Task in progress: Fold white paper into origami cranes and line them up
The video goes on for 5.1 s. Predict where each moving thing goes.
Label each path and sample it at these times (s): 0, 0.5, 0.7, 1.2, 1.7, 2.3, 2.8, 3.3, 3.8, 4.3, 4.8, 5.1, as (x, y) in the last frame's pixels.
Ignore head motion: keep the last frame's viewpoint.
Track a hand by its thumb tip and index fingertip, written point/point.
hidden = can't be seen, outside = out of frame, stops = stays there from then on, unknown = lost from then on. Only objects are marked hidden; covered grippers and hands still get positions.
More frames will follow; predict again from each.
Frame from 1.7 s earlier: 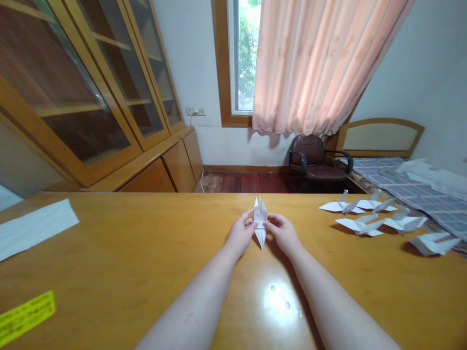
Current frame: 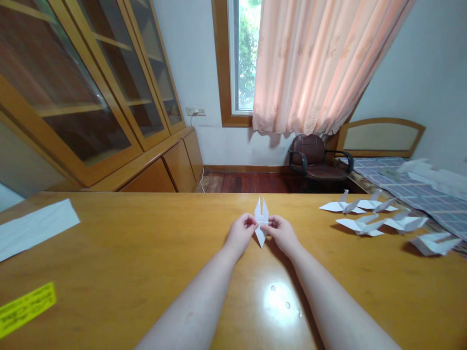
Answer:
left hand: (258, 225)/(255, 224) (259, 224)/(258, 222) (259, 224)/(259, 222) (260, 224)/(259, 222) (259, 224)/(259, 223) (258, 224)/(257, 222) (256, 224)/(255, 218) (260, 227)/(258, 215) (260, 225)/(259, 214) (260, 225)/(260, 218) (261, 226)/(262, 215) (260, 226)/(257, 208)
right hand: (262, 226)/(263, 223) (262, 225)/(263, 222) (263, 224)/(263, 222) (263, 224)/(263, 222) (263, 224)/(264, 223) (263, 224)/(263, 223) (268, 218)/(267, 218) (267, 220)/(265, 219) (266, 220)/(263, 222) (266, 220)/(262, 220) (267, 218)/(267, 222) (270, 218)/(264, 221)

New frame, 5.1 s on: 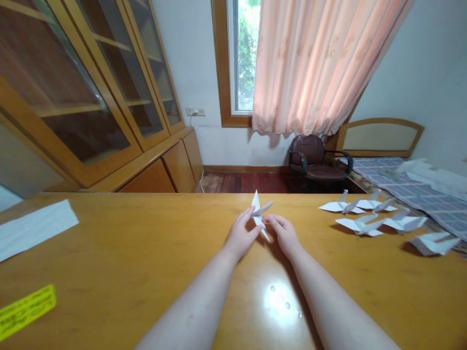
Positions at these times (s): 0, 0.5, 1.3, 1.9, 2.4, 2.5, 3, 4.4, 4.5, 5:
white paper crane: (259, 216) (268, 214) (267, 217) (266, 227) (263, 241) stops
left hand: (260, 227)/(256, 208) (269, 243)/(267, 213) (260, 226)/(262, 214) (257, 224)/(261, 220) (253, 215)/(253, 210) (253, 215)/(253, 210) (257, 220)/(255, 211) (253, 218)/(258, 218) (254, 218)/(258, 219) (254, 217)/(253, 218)
right hand: (269, 219)/(264, 221) (269, 218)/(264, 219) (270, 218)/(266, 220) (263, 225)/(261, 221) (259, 235)/(258, 234) stops

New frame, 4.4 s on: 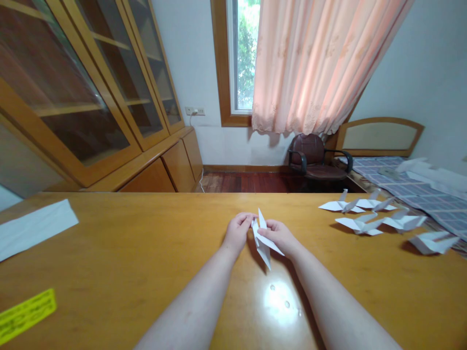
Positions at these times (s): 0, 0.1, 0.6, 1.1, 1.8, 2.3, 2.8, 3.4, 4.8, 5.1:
left hand: (253, 217)/(258, 218) (253, 217)/(258, 218) (254, 217)/(253, 218) (253, 217)/(252, 218) (252, 217)/(252, 214) (253, 217)/(254, 217) (252, 218)/(254, 216) (255, 220)/(256, 222) (251, 215)/(250, 225) (250, 215)/(248, 227)

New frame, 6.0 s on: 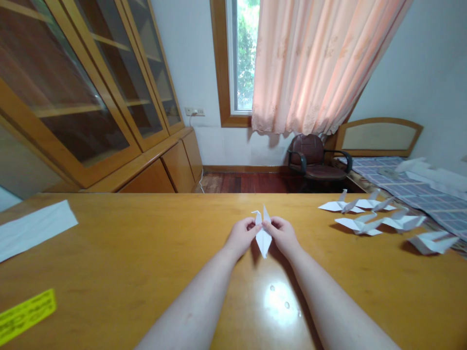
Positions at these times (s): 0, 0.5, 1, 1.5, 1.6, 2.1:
left hand: (263, 226)/(263, 226) (259, 222)/(259, 224) (261, 225)/(260, 220) (261, 224)/(259, 219) stops

